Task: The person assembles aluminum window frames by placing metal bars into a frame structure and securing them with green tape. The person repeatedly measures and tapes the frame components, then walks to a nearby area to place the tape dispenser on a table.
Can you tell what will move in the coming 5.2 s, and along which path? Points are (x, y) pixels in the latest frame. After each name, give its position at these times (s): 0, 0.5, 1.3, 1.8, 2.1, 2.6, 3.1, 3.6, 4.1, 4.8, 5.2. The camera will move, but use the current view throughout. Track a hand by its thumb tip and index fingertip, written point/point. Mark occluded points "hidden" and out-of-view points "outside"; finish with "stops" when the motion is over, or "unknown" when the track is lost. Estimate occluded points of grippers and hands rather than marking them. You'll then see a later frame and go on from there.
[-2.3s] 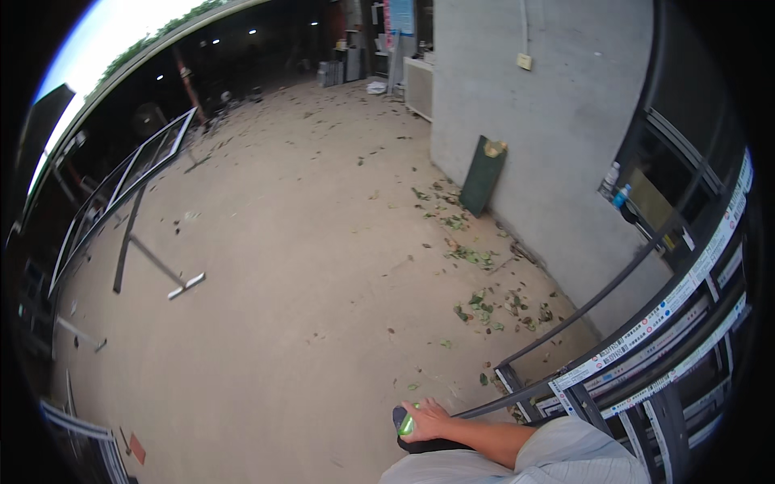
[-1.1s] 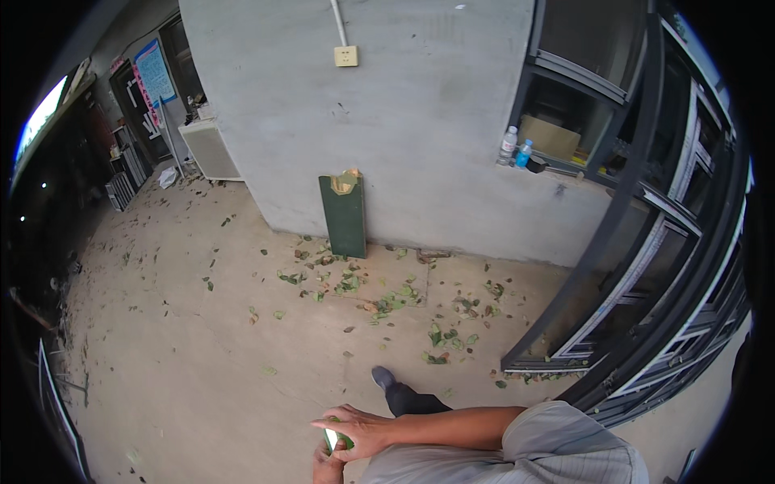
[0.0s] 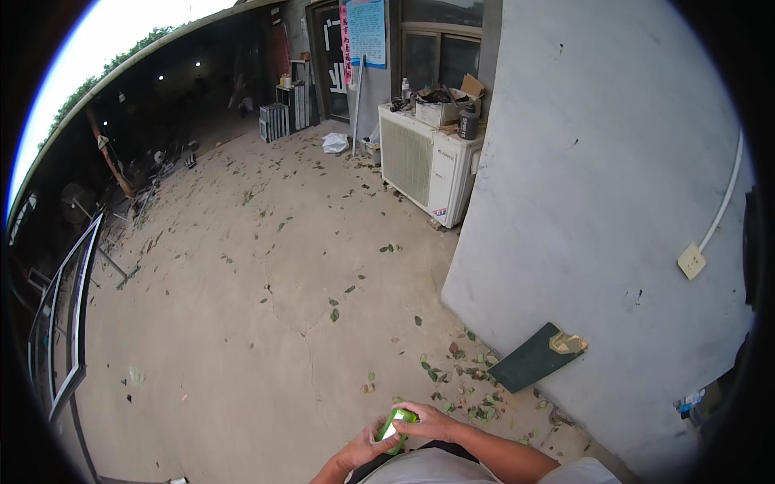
small green plastic dispenser: (396, 428) (364, 327) (388, 181) (394, 135) (397, 118) (403, 111) (404, 112) (406, 113) (401, 106) (401, 106) hidden
left hand: (400, 436)/(393, 421) (363, 327)/(362, 325) (316, 277)/(313, 287) (304, 196)/(304, 205) (317, 200)/(315, 209) (318, 162)/(319, 168) (306, 167)/(304, 171) (306, 163)/(304, 167) (311, 157)/(310, 163) (302, 120)/(304, 126) (289, 125)/(290, 133)
right hand: (393, 425)/(393, 410) (363, 318)/(365, 316) (383, 180)/(395, 177) (389, 138)/(399, 131) (394, 122)/(401, 114) (399, 114)/(408, 107) (401, 115)/(410, 109) (402, 116)/(414, 108) (360, 110)/(362, 107) (344, 147)/(347, 151) (334, 144)/(336, 147)

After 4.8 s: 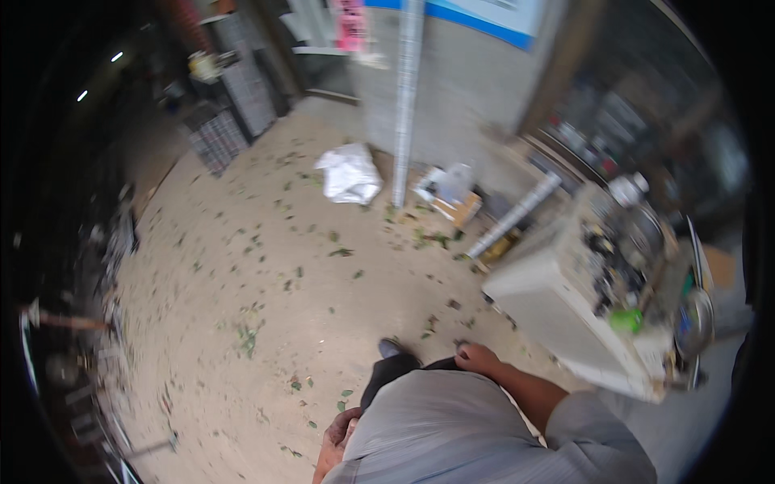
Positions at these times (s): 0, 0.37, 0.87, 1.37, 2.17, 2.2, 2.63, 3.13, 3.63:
left hand: (357, 420)/(363, 413) (311, 410)/(322, 407) (233, 342)/(253, 340) (222, 337)/(237, 340) (177, 300)/(186, 306) (176, 297)/(184, 303) (155, 272)/(160, 277) (155, 263)/(157, 268) (124, 210)/(130, 210)
right hand: (457, 358)/(461, 355) (415, 320)/(419, 319) (348, 255)/(353, 253) (247, 256)/(253, 254) (209, 256)/(218, 257) (205, 256)/(215, 256) (166, 230)/(171, 232) (186, 213)/(192, 214) (173, 186)/(180, 191)

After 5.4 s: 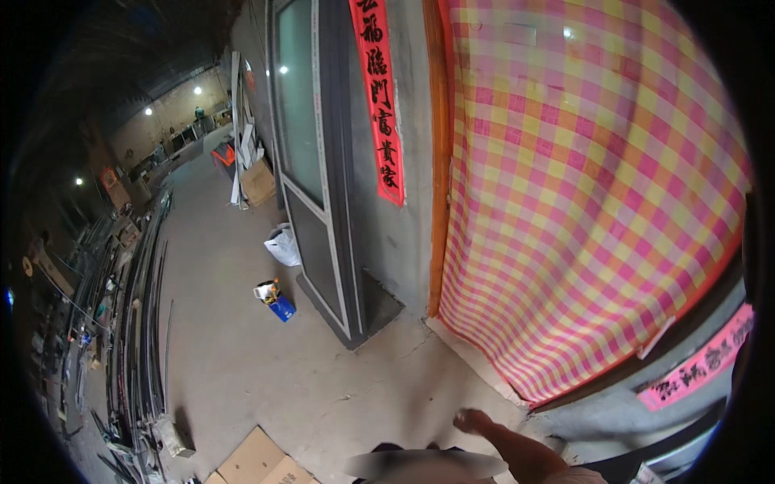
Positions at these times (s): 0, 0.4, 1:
pink and yellow checkered curtain: (575, 200) (575, 200) (610, 186)
left hand: (355, 476)/(352, 480) (366, 389)/(365, 390) (436, 309)/(431, 314)
right hand: (455, 422)/(460, 421) (470, 266)/(469, 262) (614, 190)/(621, 186)

